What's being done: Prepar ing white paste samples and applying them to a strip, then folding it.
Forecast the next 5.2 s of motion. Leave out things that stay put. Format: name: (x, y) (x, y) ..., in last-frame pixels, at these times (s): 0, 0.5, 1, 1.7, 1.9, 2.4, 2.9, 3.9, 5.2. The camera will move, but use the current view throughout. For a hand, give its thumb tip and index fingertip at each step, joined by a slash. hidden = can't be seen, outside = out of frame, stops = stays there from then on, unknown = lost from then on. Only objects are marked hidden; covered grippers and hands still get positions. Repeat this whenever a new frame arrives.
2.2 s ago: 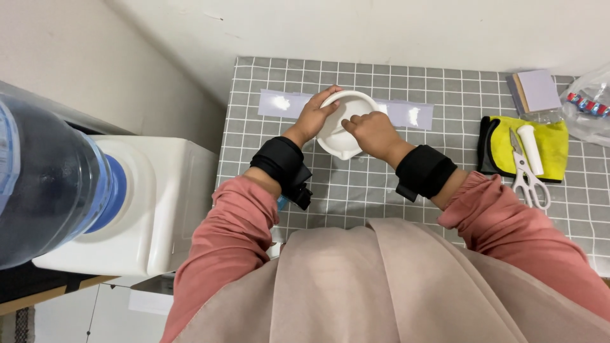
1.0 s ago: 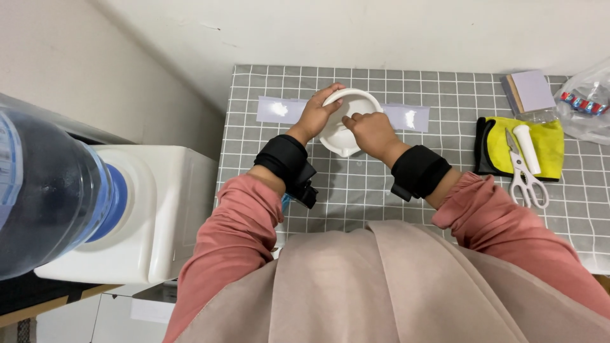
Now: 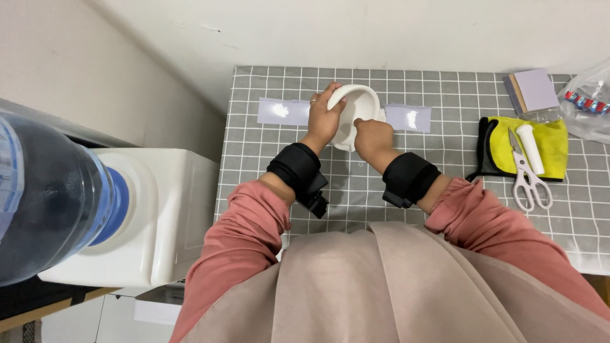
white mortar bowl: (353, 116) (351, 118) (350, 119) (312, 138) (307, 155) (295, 152) (288, 149) (304, 147) (325, 132)
small white spoon: (349, 130) (344, 138) (341, 126) (338, 111) (334, 101) (319, 103) (294, 94) (367, 99) (395, 103)
left hand: (343, 98)/(341, 85) (342, 103)/(338, 89) (337, 107)/(335, 94) (300, 120)/(302, 115) (303, 136)/(303, 131) (295, 137)/(298, 135) (290, 136)/(294, 134) (301, 130)/(304, 129) (311, 113)/(311, 111)
right hand: (363, 134)/(358, 129) (352, 138)/(347, 136) (340, 140)/(338, 138) (344, 116)/(342, 118) (345, 107)/(342, 98) (333, 112)/(319, 98) (311, 98)/(293, 87) (381, 103)/(366, 87) (402, 107)/(401, 101)

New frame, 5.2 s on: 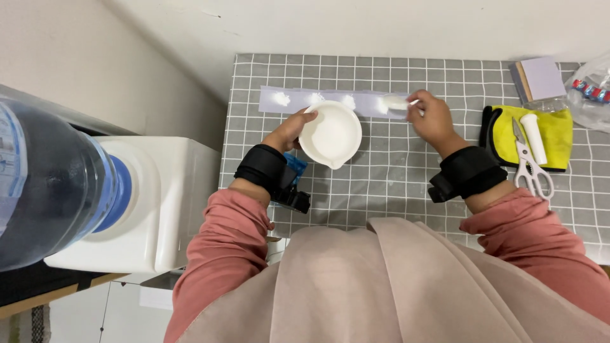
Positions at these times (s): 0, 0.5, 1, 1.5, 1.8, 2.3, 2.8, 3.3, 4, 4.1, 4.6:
white mortar bowl: (330, 134) (352, 143) (366, 146) (461, 87) (482, 80) (493, 66) (497, 38) stops
small white spoon: (401, 104) (359, 137) (494, 47) stops
left hand: (315, 112)/(315, 109) (339, 120)/(340, 114) (356, 121)/(355, 120) (295, 127)/(302, 126) (291, 118)/(297, 128) (298, 100)/(303, 110) (302, 98)/(303, 102) (305, 74)/(308, 74) (287, 74)/(290, 72) (288, 73)/(290, 70) (296, 74)/(299, 71)
right hand: (409, 107)/(408, 101) (364, 133)/(371, 127) (379, 128)/(376, 125) (478, 101)/(473, 106) (495, 98)/(492, 101) (504, 89)/(498, 91) (459, 79)/(473, 64) (333, 160)/(344, 143) (411, 105)/(415, 109) (415, 103)/(421, 111) (335, 157)/(349, 143)

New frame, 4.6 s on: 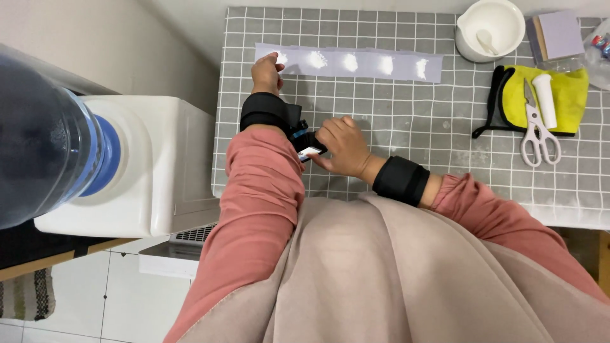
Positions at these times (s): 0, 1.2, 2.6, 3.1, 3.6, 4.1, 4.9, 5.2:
lavender paper square with white powder: (422, 68) (422, 68) (400, 88) (399, 86) (412, 90) (423, 107) (364, 113) (361, 111)
left hand: (272, 56)/(276, 53) (295, 70)/(298, 71) (337, 191)/(358, 188) (336, 188)/(360, 185) (338, 188)/(360, 184) (355, 149)/(363, 142) (347, 99)/(351, 104) (343, 99)/(347, 99)
right hand: (308, 155)/(322, 140) (396, 119)/(406, 110) (424, 84)/(426, 83) (420, 82)/(422, 78) (433, 94)/(435, 90) (447, 108)/(448, 105) (389, 104)/(401, 94) (383, 104)/(385, 100)

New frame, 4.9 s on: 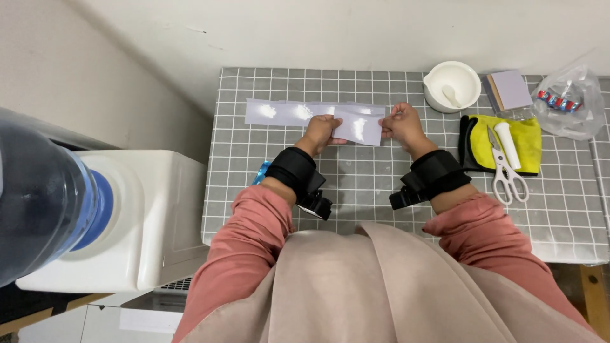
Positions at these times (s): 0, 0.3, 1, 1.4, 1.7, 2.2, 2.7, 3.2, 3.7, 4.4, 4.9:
left hand: (341, 119)/(345, 124) (337, 119)/(341, 120) (345, 131)/(349, 118) (342, 127)/(343, 125) (335, 130)/(344, 119) (338, 133)/(343, 124) (338, 129)/(345, 117) (340, 134)/(345, 120) (344, 132)/(347, 122) (345, 131)/(347, 123) (348, 124)/(351, 114)
right hand: (380, 122)/(390, 113) (375, 123)/(376, 119) (385, 119)/(384, 110) (387, 119)/(384, 111) (383, 124)/(380, 114) (375, 130)/(373, 122) (378, 129)/(374, 119) (376, 131)/(367, 123) (374, 134)/(369, 125) (370, 135)/(359, 125) (358, 125)/(353, 118)

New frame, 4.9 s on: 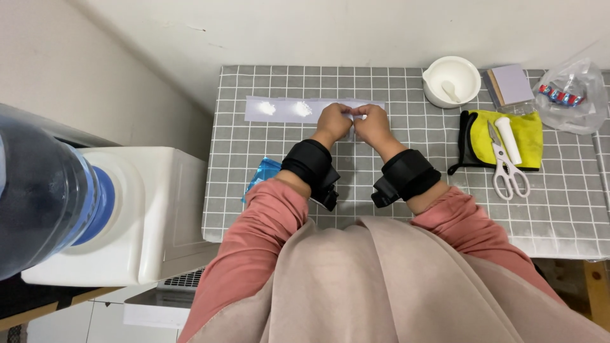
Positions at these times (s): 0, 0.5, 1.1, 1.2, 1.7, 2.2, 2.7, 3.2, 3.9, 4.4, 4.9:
lavender paper square with white powder: (353, 125) (354, 121) (359, 112) (359, 112) (356, 111) (357, 109) (358, 109) (358, 111) stops
left hand: (347, 120)/(350, 110) (338, 120)/(346, 106) (340, 131)/(343, 116) (340, 128)/(342, 118) (337, 111)/(339, 109) (338, 108)/(334, 106) (338, 106)/(336, 97) (337, 107)/(338, 99) (337, 110)/(343, 107) (341, 105)/(342, 112) (343, 112)/(344, 93)
right hand: (357, 120)/(352, 114) (372, 120)/(364, 109) (380, 116)/(370, 103) (381, 117)/(371, 103) (381, 113)/(373, 107) (376, 109)/(382, 107) (376, 109)/(379, 100) (377, 110)/(377, 102) (381, 111)/(377, 107) (381, 112)/(375, 110) (372, 115)/(372, 109)

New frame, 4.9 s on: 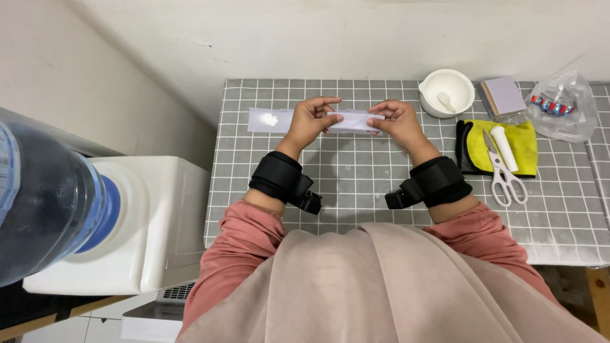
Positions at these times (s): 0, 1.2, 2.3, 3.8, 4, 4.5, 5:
lavender paper square with white powder: (356, 121) (355, 117) (357, 117) (354, 121) (355, 121) (346, 110) (347, 113)
left hand: (340, 117)/(341, 99) (337, 115)/(346, 110) (344, 116)/(349, 107) (346, 121)/(349, 119) (346, 120)/(349, 118) (333, 100)/(337, 93) (333, 95)/(342, 92)

